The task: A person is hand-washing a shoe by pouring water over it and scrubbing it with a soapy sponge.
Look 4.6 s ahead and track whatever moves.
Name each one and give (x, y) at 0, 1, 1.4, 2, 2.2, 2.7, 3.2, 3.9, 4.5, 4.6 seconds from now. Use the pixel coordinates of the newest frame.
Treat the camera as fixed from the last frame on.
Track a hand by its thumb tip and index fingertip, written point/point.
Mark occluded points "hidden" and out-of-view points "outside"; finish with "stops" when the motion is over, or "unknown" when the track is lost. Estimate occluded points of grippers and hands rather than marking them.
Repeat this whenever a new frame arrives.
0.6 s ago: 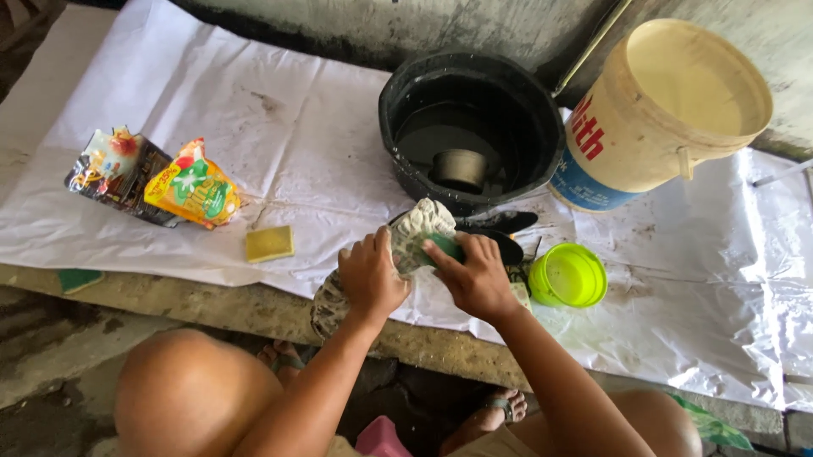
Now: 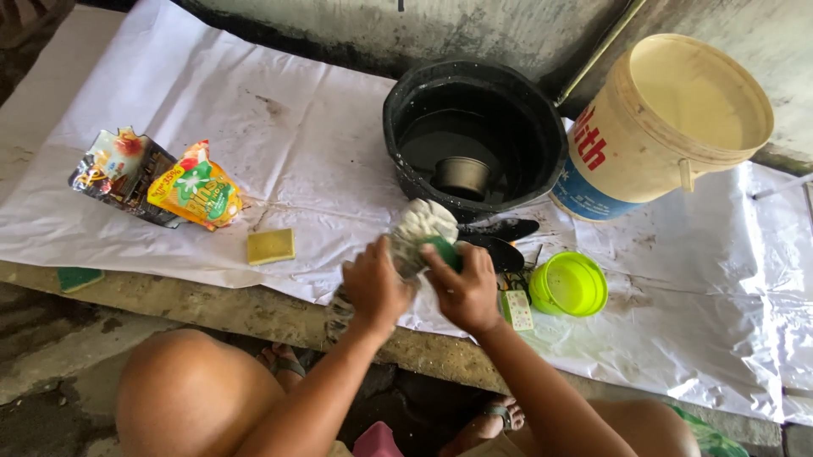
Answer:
soapy grey-white shoe: (394, 263) (402, 284) (402, 283) (399, 272) (405, 284) (399, 278) (398, 275) (391, 287) (404, 275) (403, 284)
green scrubbing sponge: (441, 253) (440, 243) (430, 249) (472, 241) (443, 243) (466, 232) (480, 241) (462, 242) (480, 240) (454, 237)
left hand: (412, 280)/(391, 243) (419, 300)/(410, 254) (417, 296)/(408, 259) (402, 286)/(397, 245) (414, 298)/(414, 253) (407, 293)/(407, 249) (399, 293)/(400, 248) (398, 291)/(399, 253) (405, 292)/(404, 250) (415, 302)/(412, 254)
right hand: (431, 268)/(426, 252) (433, 260)/(422, 245) (421, 265)/(410, 249) (462, 263)/(456, 242) (436, 260)/(426, 243) (462, 254)/(454, 240) (473, 261)/(466, 241) (443, 263)/(449, 234) (469, 264)/(465, 236) (443, 256)/(435, 240)

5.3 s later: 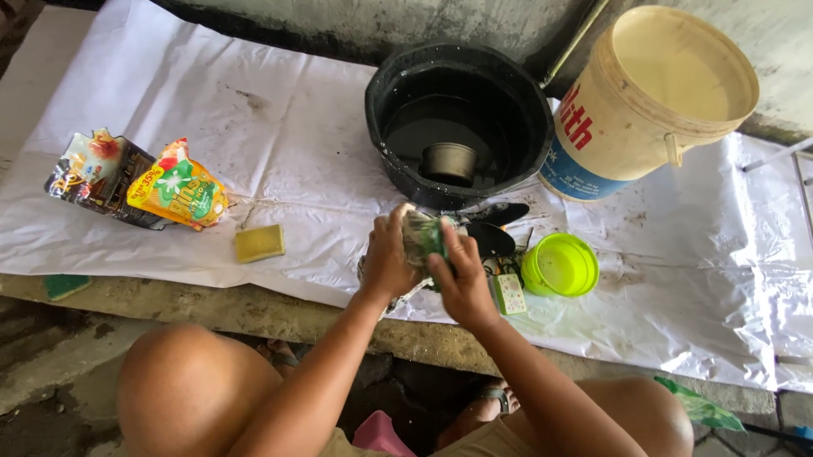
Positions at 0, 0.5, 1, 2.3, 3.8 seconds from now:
soapy grey-white shoe: (406, 251) (410, 244) (410, 249) (397, 241) (352, 234)
green scrubbing sponge: (431, 240) (440, 221) (441, 223) (413, 267) (385, 269)
left hand: (427, 268)/(409, 204) (426, 271)/(403, 215) (409, 281)/(398, 227) (407, 275)/(381, 233) (347, 210)/(322, 228)
right hand: (432, 262)/(443, 226) (431, 240)/(434, 206) (438, 247)/(441, 218) (410, 257)/(430, 233) (382, 287)/(381, 276)

